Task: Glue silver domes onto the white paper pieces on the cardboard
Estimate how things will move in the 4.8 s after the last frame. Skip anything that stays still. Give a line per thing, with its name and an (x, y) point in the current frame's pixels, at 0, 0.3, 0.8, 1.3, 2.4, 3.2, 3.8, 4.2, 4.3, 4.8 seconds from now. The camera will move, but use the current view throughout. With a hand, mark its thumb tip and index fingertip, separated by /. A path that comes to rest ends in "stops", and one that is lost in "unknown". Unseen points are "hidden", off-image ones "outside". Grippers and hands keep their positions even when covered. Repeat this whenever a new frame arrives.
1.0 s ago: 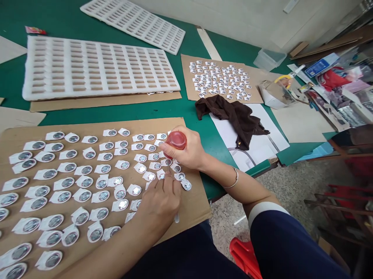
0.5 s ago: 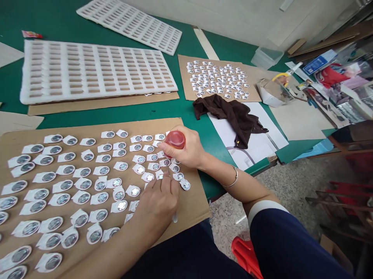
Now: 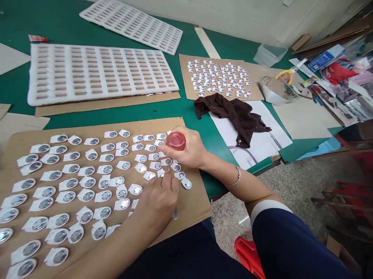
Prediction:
red glue squeeze bottle: (175, 143) (177, 144) (193, 152) (187, 154) (189, 152) (190, 151) stops
metal tweezers: (172, 186) (158, 177) (151, 156) (147, 158) stops
left hand: (165, 185)/(173, 184) (162, 174)/(163, 180) (163, 161)/(161, 165) stops
right hand: (157, 149)/(169, 142) (161, 152)/(172, 143) (181, 153)/(189, 147) (174, 160)/(181, 150) (175, 157)/(183, 150) (176, 155)/(184, 149) stops

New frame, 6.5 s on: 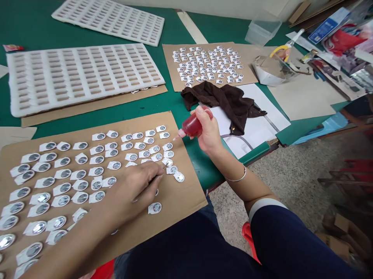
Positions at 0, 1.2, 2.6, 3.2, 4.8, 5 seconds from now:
red glue squeeze bottle: (195, 124) (177, 143) (177, 143) (179, 142) (178, 151) (193, 158)
metal tweezers: (150, 182) (168, 188) (168, 188) (168, 188) hidden (147, 166)
left hand: (159, 178)/(159, 184) (165, 184)/(173, 182) stops
right hand: (197, 108)/(191, 116) (161, 150)/(170, 142) (160, 151)/(170, 142) (162, 149)/(173, 141) (162, 160)/(174, 149) (175, 165)/(185, 154)

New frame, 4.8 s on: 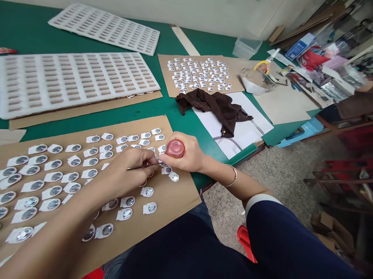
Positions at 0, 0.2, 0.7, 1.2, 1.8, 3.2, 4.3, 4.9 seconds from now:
red glue squeeze bottle: (174, 150) (187, 156) (184, 164) (183, 163) (183, 163) (182, 163) (179, 164) (200, 142)
right hand: (158, 158)/(169, 148) (171, 162)/(180, 152) (174, 167)/(181, 156) (173, 165)/(180, 156) (173, 165)/(181, 158) (172, 166)/(179, 158) (168, 167)/(176, 158) (213, 132)/(202, 134)

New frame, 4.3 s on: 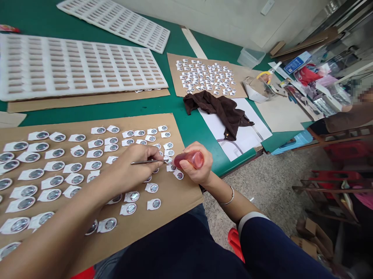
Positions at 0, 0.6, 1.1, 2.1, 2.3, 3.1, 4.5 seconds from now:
red glue squeeze bottle: (189, 160) (209, 142) (203, 129) (184, 148) stops
metal tweezers: (149, 162) (148, 163) (154, 190) (177, 194) stops
left hand: (161, 161)/(160, 165) (164, 161)/(161, 164) (165, 182)/(167, 180) (171, 192)/(178, 196) stops
right hand: (179, 163)/(187, 155) (223, 133)/(211, 134) (203, 119)/(196, 123) (168, 154)/(177, 149) (166, 156)/(174, 150) (166, 155)/(174, 150) (167, 151)/(175, 147)

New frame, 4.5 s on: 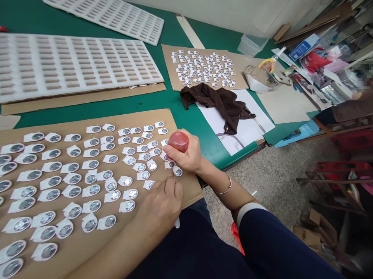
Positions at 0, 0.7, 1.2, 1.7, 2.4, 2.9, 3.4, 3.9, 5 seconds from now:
red glue squeeze bottle: (178, 143) (181, 142) (183, 143) (198, 156) (190, 159) (192, 159) (193, 158) (194, 156) (194, 154)
metal tweezers: (175, 192) (171, 188) (161, 173) (151, 159) (150, 160) stops
right hand: (161, 148)/(170, 143) (164, 147)/(174, 142) (167, 151)/(176, 143) (186, 159)/(192, 153) (176, 166)/(183, 157) (177, 166)/(184, 158) (180, 163)/(186, 156) (181, 161)/(188, 155) (181, 157)/(188, 154)

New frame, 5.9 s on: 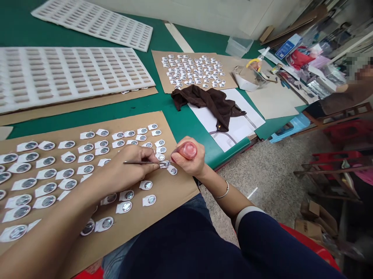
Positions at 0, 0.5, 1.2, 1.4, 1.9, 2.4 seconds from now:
red glue squeeze bottle: (185, 151) (205, 135) (206, 136) (199, 136) (195, 138) (203, 140)
metal tweezers: (143, 163) (145, 164) (148, 167) (146, 166) (25, 170) hidden
right hand: (171, 156)/(178, 151) (213, 122)/(205, 130) (215, 122)/(207, 130) (213, 121)/(203, 128) (209, 122)/(199, 132) (205, 128)/(198, 137)

